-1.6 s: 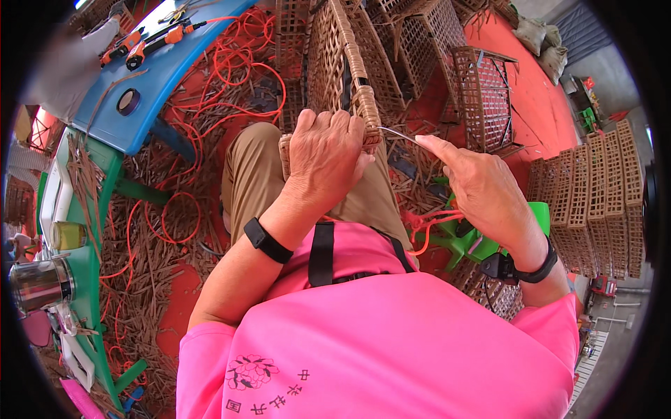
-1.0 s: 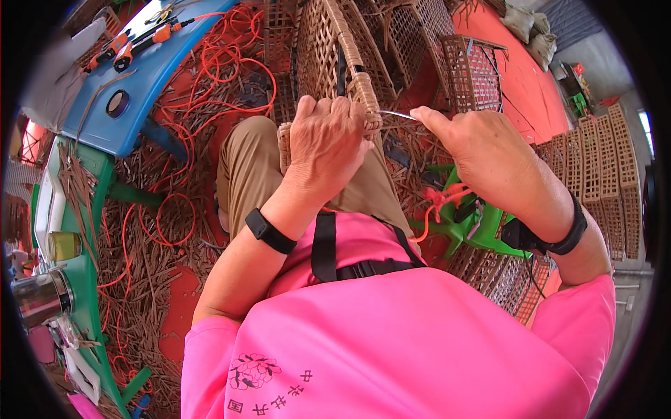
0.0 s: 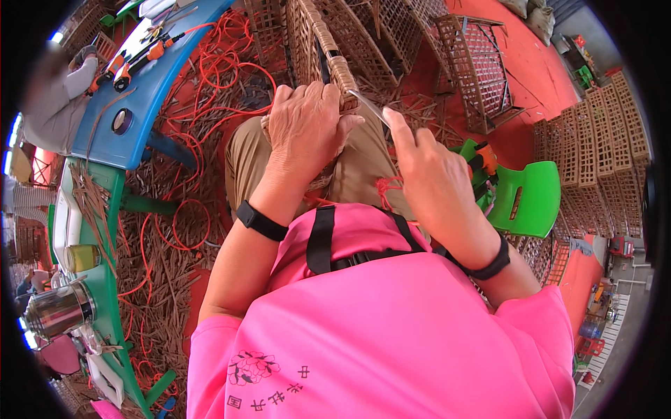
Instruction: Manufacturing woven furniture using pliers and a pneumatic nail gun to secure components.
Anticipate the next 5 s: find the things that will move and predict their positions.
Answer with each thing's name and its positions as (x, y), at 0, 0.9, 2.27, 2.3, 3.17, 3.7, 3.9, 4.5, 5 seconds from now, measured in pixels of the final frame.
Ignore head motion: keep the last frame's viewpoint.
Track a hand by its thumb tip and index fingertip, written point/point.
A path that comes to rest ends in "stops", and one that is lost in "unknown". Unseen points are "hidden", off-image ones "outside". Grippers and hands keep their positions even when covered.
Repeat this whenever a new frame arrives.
woven wicker basket frame: (312, 52) (312, 43) (317, 53) (315, 52) (337, 68) (347, 70) (345, 71) (348, 70) (337, 69)
flat metal blade tool: (377, 111) (420, 159) (390, 104) (387, 104) (496, 184) (495, 198) hidden hidden hidden
left hand: (356, 124)/(330, 107) (348, 138)/(333, 111) (369, 119)/(339, 108) (369, 119)/(339, 108) (342, 117)/(316, 96) (334, 118)/(311, 96) (332, 118)/(307, 96) (335, 117)/(310, 95) (348, 127)/(324, 104)
right hand: (411, 159)/(394, 115) (416, 177)/(414, 170) (419, 125)/(404, 102) (419, 125)/(404, 102) (480, 190)/(479, 189) (496, 195)/(500, 200) (483, 183)/(482, 191) (508, 207)/(510, 207) (464, 161)/(479, 171)

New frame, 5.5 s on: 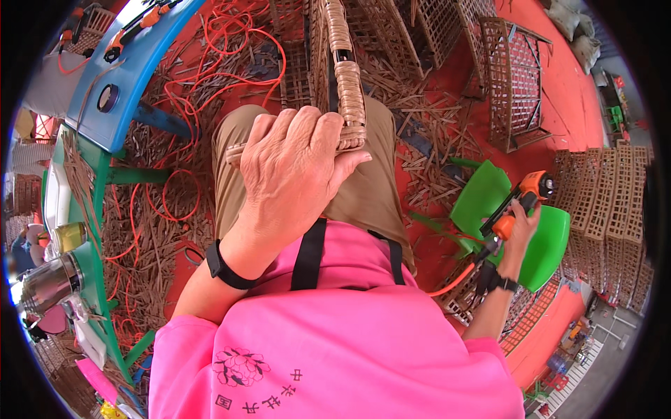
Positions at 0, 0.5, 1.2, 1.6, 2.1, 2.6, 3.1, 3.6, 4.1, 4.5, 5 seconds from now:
woven wicker basket frame: (333, 68) (309, 67) (294, 69) (289, 71) (285, 77) (289, 75) (293, 73) (320, 59) (346, 71) (347, 71) (365, 64)
orange pneumatic nail gun: (519, 207) (483, 235) (357, 155) (316, 112) (261, 139) (267, 114) (407, 191) (495, 206) (478, 213) (485, 190) (494, 192)
left hand: (357, 158)/(335, 122) (321, 162)/(287, 133) (336, 162)/(296, 144) (343, 166)/(302, 147) (337, 160)/(301, 148) (336, 165)/(304, 149) (327, 161)/(296, 137) (358, 150)/(341, 112) (350, 147)/(338, 112) (344, 147)/(324, 115) (314, 139)/(308, 109)
right hand: (516, 200)/(529, 194) (523, 235)/(515, 208) (487, 175)/(479, 147) (463, 66)/(491, 102) (435, 155)/(473, 164) (405, 124)/(442, 127) (461, 223)/(468, 171) (500, 215)/(498, 195) (483, 216)/(482, 199) (477, 192)/(492, 183) (474, 184)/(495, 187)

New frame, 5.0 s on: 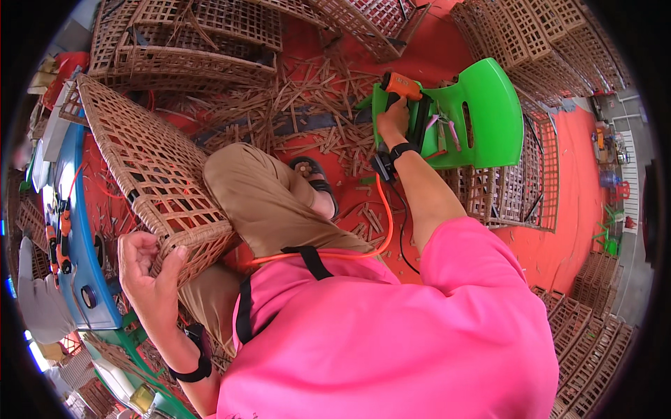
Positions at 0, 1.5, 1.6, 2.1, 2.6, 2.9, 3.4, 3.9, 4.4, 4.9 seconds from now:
woven wicker basket frame: (155, 173) (139, 199) (137, 198) (138, 200) (137, 200) (137, 200) (132, 201) stops
flat metal blade tool: hidden (280, 103) (232, 196) (258, 209) (251, 207) (249, 207) (235, 223) (240, 212) (230, 207) (233, 194)
orange pneumatic nail gun: (404, 105) (251, 177) stops
left hand: (176, 251)/(153, 241) (195, 251)/(167, 249) (195, 251)/(168, 250) (196, 247)/(172, 252) (195, 247)/(172, 253) (195, 248)/(173, 251) (194, 249)/(176, 253) (194, 248)/(176, 252) (197, 246)/(177, 249) (195, 243)/(172, 247)
right hand: (382, 114)/(404, 97) (291, 179)/(275, 174) (264, 224)/(250, 200) (268, 248)/(252, 216) (264, 248)/(240, 221) (259, 245)/(235, 217) (248, 269)/(215, 242) (255, 259)/(232, 235) (254, 231)/(210, 222) (267, 211)/(236, 200)

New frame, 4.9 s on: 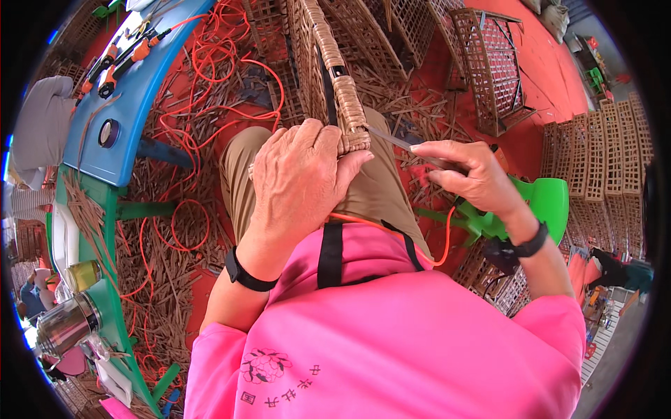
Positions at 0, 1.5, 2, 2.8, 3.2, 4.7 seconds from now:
woven wicker basket frame: (320, 71) (340, 92) (328, 107) (260, 67) (258, 51) (277, 38)
flat metal blade tool: (409, 147) hidden (507, 206) stops
left hand: (361, 156)/(336, 141) (348, 155)/(343, 129) (260, 174)/(223, 126) outside outside outside
right hand: (436, 179)/(417, 153) (498, 211)/(504, 210) (439, 161)/(443, 141) (294, 17)/outside (297, 0)/outside outside

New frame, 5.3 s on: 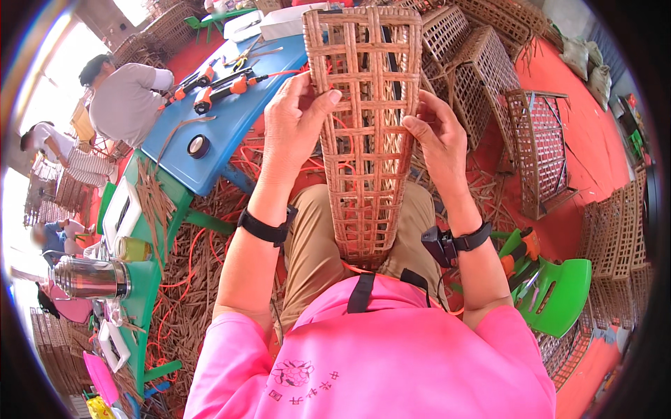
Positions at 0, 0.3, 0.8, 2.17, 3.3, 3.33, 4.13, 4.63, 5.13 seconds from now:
woven wicker basket frame: (367, 131) (369, 129) (370, 136) (368, 147) (365, 129) (366, 128) (364, 132) (367, 131) (373, 151)
left hand: (337, 95)/(323, 80) (348, 121)/(328, 101) (348, 140)/(328, 113) (345, 165)/(331, 164) (357, 164)/(342, 153) (357, 164)/(342, 152) (351, 163)/(338, 153) (351, 165)/(337, 158) (345, 160)/(336, 155)
right hand: (402, 121)/(415, 99) (400, 143)/(416, 114) (399, 165)/(419, 141) (395, 182)/(408, 184) (355, 159)/(359, 147) (356, 159)/(358, 148) (354, 175)/(353, 148) (352, 177)/(348, 154) (412, 159)/(415, 138)

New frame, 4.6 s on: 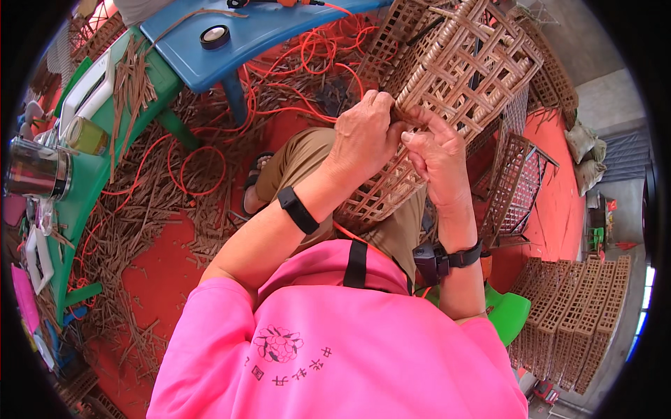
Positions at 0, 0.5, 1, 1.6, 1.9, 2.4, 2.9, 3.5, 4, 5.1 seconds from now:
woven wicker basket frame: (446, 105) (431, 123) (422, 130) (413, 139) (409, 136) (421, 105) (406, 97) (412, 111) (407, 114) (400, 139)
left hand: (399, 124)/(390, 111) (396, 117)/(385, 107) (382, 159)/(364, 134) (376, 166)/(364, 142) (365, 170)/(350, 155) (364, 162)/(353, 149) (347, 167)/(341, 154) (382, 118)/(358, 117) (387, 113)/(361, 101) (375, 142)/(358, 122)
right hand: (408, 137)/(404, 113) (457, 149)/(465, 133) (424, 161)/(443, 148) (429, 169)/(445, 158) (393, 187)/(411, 176) (400, 179)/(415, 174) (397, 184)/(413, 180) (434, 143)/(445, 153) (442, 115)/(462, 97) (419, 162)/(432, 164)

